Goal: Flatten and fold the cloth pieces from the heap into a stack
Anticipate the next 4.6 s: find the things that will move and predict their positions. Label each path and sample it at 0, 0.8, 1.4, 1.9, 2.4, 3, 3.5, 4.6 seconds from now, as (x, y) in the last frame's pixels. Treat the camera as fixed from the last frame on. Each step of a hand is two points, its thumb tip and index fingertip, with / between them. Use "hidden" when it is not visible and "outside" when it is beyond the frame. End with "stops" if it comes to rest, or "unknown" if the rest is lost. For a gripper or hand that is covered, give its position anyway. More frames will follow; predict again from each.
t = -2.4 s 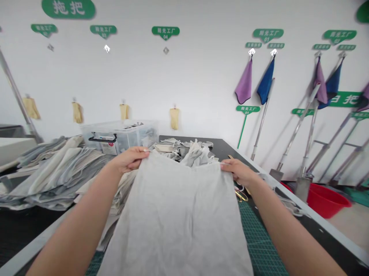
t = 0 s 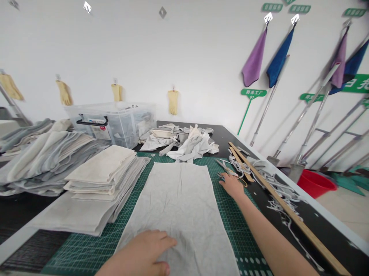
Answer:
light grey cloth piece: (178, 213) (178, 213) (178, 213) (175, 196) stops
blue thread snips: (222, 176) (193, 164) (151, 159) hidden hidden hidden hidden hidden
left hand: (166, 273)/(179, 243) (180, 178)/(182, 162) (152, 160)/(151, 150) unknown
right hand: (222, 181)/(222, 176) (194, 159)/(196, 163) (154, 154)/(151, 158) (154, 162)/(153, 160) (155, 162)/(154, 163) (155, 164)/(154, 162) (159, 160)/(158, 159) (155, 164)/(155, 159)

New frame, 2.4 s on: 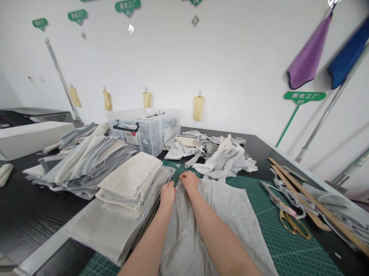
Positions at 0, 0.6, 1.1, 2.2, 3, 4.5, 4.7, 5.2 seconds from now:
light grey cloth piece: (210, 228) (209, 230) (209, 232) (210, 232) (210, 233) (209, 236) stops
right hand: (181, 176)/(180, 178) (182, 179)/(180, 177) (186, 175)/(184, 173) (181, 179)/(182, 173) (183, 178)/(182, 176) (188, 171)/(185, 172) stops

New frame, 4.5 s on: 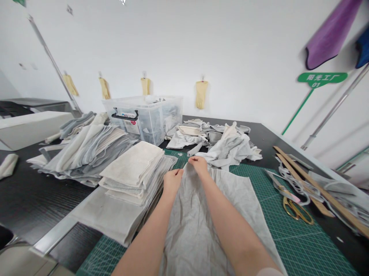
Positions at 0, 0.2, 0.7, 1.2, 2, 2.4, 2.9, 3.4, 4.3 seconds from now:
left hand: (182, 170)/(184, 177) (183, 170)/(183, 173) (183, 170)/(180, 168) (183, 171)/(180, 167) (181, 170)/(178, 166) (179, 169)/(178, 168) (177, 168)/(177, 170) (177, 168)/(177, 168) (182, 168)/(180, 164)
right hand: (191, 160)/(188, 161) (191, 159)/(188, 159) (189, 157)/(186, 159) (187, 158)/(185, 159) (189, 157)/(189, 159) (203, 148)/(202, 153) (188, 160)/(185, 157) (186, 167)/(184, 165) (187, 160)/(183, 160)

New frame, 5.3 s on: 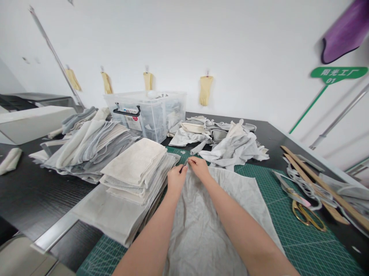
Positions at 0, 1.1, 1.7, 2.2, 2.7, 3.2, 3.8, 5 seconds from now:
light grey cloth piece: (214, 222) (214, 223) (214, 223) (213, 222) (211, 221) (219, 243) stops
blue thread snips: (182, 169) (182, 169) (178, 166) (175, 167) (176, 166) (180, 167) (188, 173) (264, 202)
left hand: (186, 167)/(185, 168) (185, 167)/(186, 170) (181, 165)/(183, 170) (179, 164)/(181, 170) (180, 164)/(182, 170) (184, 167)/(184, 169) (191, 174)/(190, 175) (257, 204)/(251, 196)
right hand: (189, 161)/(186, 162) (190, 160)/(186, 162) (192, 160)/(189, 158) (187, 169)/(186, 167) (190, 163)/(189, 163) (302, 184)/(298, 184) outside (262, 204)/(256, 203)

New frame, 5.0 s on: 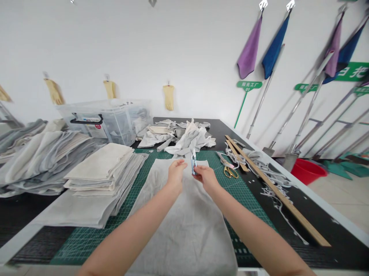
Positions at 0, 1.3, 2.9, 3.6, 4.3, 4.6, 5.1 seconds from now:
light grey cloth piece: (180, 209) (180, 209) (182, 231) (183, 211) (179, 205) (173, 207) (177, 202)
blue thread snips: (194, 164) (211, 159) stops
left hand: (186, 164)/(185, 162) (161, 272)/(173, 266) outside (139, 184)/(140, 182) (154, 178)/(154, 178) (147, 180)/(146, 179) (147, 223)/(149, 211)
right hand: (194, 167)/(193, 167) outside/(199, 263) (257, 266)/(256, 267) (223, 180)/(222, 179) (203, 209)/(198, 194) (200, 214)/(197, 218) (180, 265)/(175, 245)

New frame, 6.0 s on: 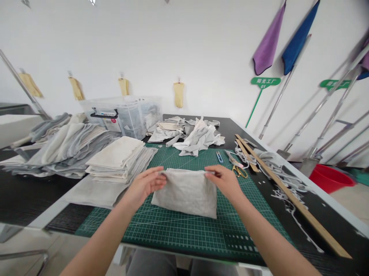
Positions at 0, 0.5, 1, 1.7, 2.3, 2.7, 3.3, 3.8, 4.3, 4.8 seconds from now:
light grey cloth piece: (186, 193) (186, 195) (189, 196) (186, 195) (186, 190) (187, 186) (184, 182) (176, 187) (178, 186) (180, 180)
left hand: (159, 173)/(163, 169) (168, 183)/(168, 173) (184, 182)/(182, 178) (175, 181)/(177, 179) (172, 175)/(175, 169) (172, 170)/(172, 169) (170, 168)/(167, 167) (177, 164)/(176, 162) (187, 183)/(190, 174) (174, 194)/(182, 191)
right hand: (207, 174)/(204, 169) (200, 182)/(198, 174) (201, 175)/(198, 172) (204, 184)/(200, 178) (203, 176)/(203, 176) (202, 171)/(203, 170) (201, 169)/(201, 167) (195, 187)/(196, 185) (192, 192)/(195, 188) (187, 193)/(187, 185)

